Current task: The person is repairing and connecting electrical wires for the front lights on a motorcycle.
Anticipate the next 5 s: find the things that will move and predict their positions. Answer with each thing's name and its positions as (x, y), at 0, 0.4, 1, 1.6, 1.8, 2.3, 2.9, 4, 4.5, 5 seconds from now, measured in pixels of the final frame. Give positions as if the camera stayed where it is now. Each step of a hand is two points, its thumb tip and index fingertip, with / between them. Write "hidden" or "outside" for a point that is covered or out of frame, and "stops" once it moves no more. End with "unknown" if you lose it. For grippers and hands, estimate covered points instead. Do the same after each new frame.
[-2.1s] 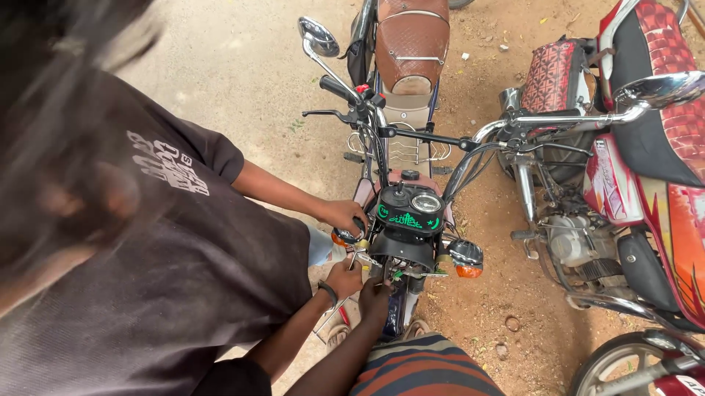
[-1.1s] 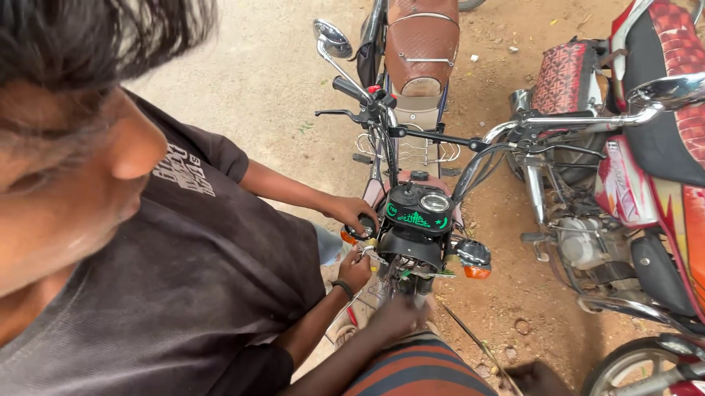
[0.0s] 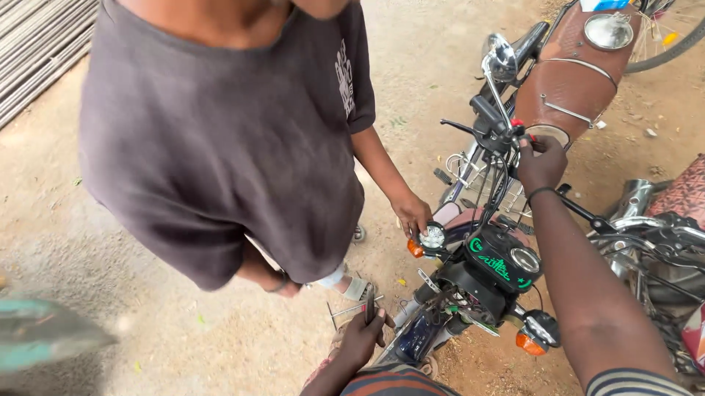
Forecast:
brass-handled scissors: (370, 307) (425, 325) (464, 345) (465, 351) (470, 351) (465, 351) (463, 345) (456, 338) stops
left hand: (382, 308)/(388, 325) (432, 303)/(454, 316) (459, 313)/(481, 317) (440, 297)/(478, 321) (447, 300)/(492, 330) (441, 303)/(484, 331) (442, 296)/(474, 326) (439, 297)/(461, 323) stops
right hand: (523, 139)/(531, 140) (505, 129)/(512, 128) (498, 132)/(505, 127) (500, 128)/(506, 121) (500, 125)/(507, 119) (499, 120)/(508, 117) (503, 124)/(513, 119) (485, 122)/(489, 109) (483, 120)/(488, 111) (489, 122)/(504, 115)

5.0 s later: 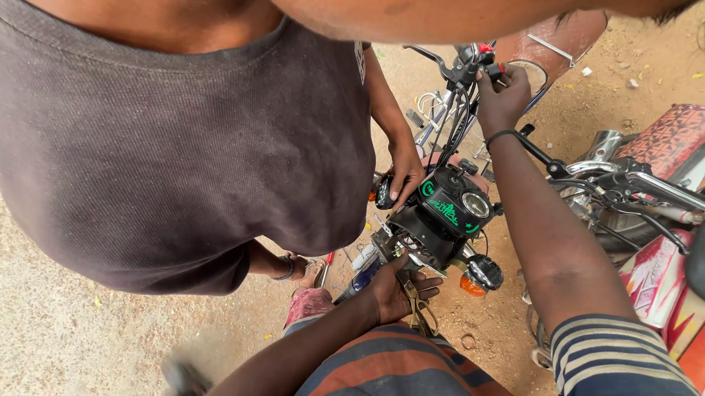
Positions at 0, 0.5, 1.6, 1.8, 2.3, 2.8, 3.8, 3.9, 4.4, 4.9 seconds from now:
brass-handled scissors: (412, 296) (410, 292) (405, 293) (404, 295) (373, 306) (360, 308) (358, 306) (359, 307) (352, 309) (348, 311)
left hand: (403, 252)/(418, 278) (402, 249)/(427, 274) (390, 252)/(423, 270) (388, 251)/(422, 271) (366, 277)/(391, 286) (355, 285)/(375, 291) (355, 286)/(371, 291) (355, 285)/(370, 291) (348, 291)/(363, 295) (342, 291)/(359, 297)
right hand: (481, 72)/(498, 66) (486, 72)/(503, 68) (487, 72)/(505, 67) (484, 75)/(507, 61) (488, 81)/(508, 70) (488, 80)/(515, 63) (489, 77)/(517, 64) (490, 80)/(516, 64) (493, 80)/(516, 69) (494, 83)/(524, 67)

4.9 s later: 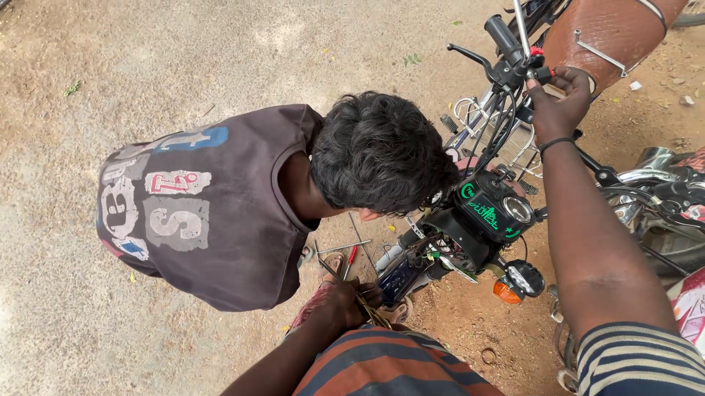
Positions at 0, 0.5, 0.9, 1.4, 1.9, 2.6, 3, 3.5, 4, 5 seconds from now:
brass-handled scissors: (359, 298) (358, 296) (357, 294) (357, 287) (358, 280) (379, 254) (381, 243) (403, 185) (407, 177) (406, 179)
round LED spot lamp: (437, 187) (437, 187) (437, 187) (437, 187) (437, 187) (437, 187) (437, 187) (455, 190) (452, 180) (449, 176)
left hand: (355, 279)/(371, 286) (356, 277)/(372, 284) (356, 275)/(372, 282) (358, 269)/(374, 278) (360, 263)/(375, 270) (382, 241)/(397, 247) (393, 231)/(404, 235) (434, 187)/(429, 188) (433, 185)/(427, 196) (432, 191)/(429, 194)
right hand: (529, 83)/(562, 68) (542, 86)/(558, 77) (545, 85)/(567, 75) (553, 88)/(575, 81) (550, 89)/(572, 83) (540, 95)/(567, 72) (539, 99)/(566, 73) (540, 102)/(568, 77) (543, 105)/(570, 83) (544, 107)/(571, 81)

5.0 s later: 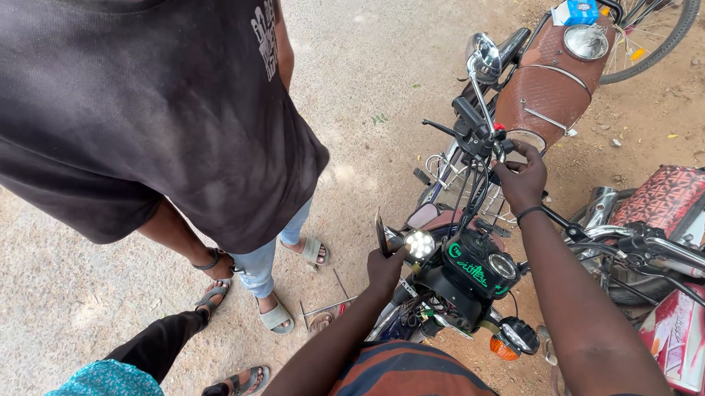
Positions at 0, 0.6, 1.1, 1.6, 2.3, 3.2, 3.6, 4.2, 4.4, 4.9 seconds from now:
brass-handled scissors: (382, 239) (382, 242) (382, 243) (382, 244) (384, 258) (387, 261) (389, 259) (389, 258) (387, 255) (383, 243)
round LED spot lamp: (419, 244) (418, 246) (419, 245) (418, 250) (411, 255) (413, 256) (416, 259) (413, 257) (411, 255) (405, 248)
left hand: (408, 248)/(406, 251) (408, 249)/(405, 251) (408, 249)/(405, 250) (406, 249)/(405, 249) (392, 243)/(398, 251) (395, 246)/(400, 254) (397, 243)/(403, 255) (397, 243)/(400, 255) (394, 241)/(397, 254) (377, 245)/(380, 260)
right hand: (493, 164)/(512, 141) (493, 165)/(512, 141) (493, 164)/(512, 141) (490, 163)/(509, 141) (489, 162)/(507, 140) (488, 163)/(505, 140) (490, 163)/(507, 140) (482, 160)/(500, 137) (480, 159)/(498, 136) (479, 155)/(492, 136)

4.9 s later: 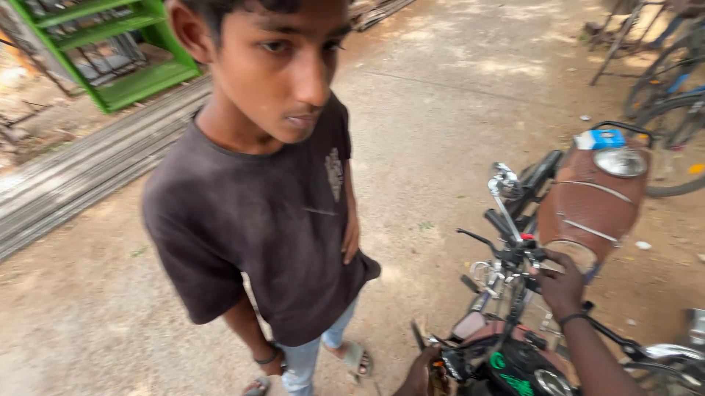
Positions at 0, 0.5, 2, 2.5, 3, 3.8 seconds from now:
round LED spot lamp: (454, 364) (456, 363) (469, 381) (466, 373) (469, 374) (469, 366)
left hand: (421, 355)/(425, 374) (439, 340)/(441, 360) (458, 360)/(455, 374) (453, 351)/(453, 365) (456, 354)/(458, 365) (456, 346)/(457, 360)
right hand: (530, 270)/(542, 252) (540, 278)/(559, 260) (541, 279)/(555, 255) (529, 347)/(548, 357) (538, 357)/(540, 349) (533, 352)/(546, 353)

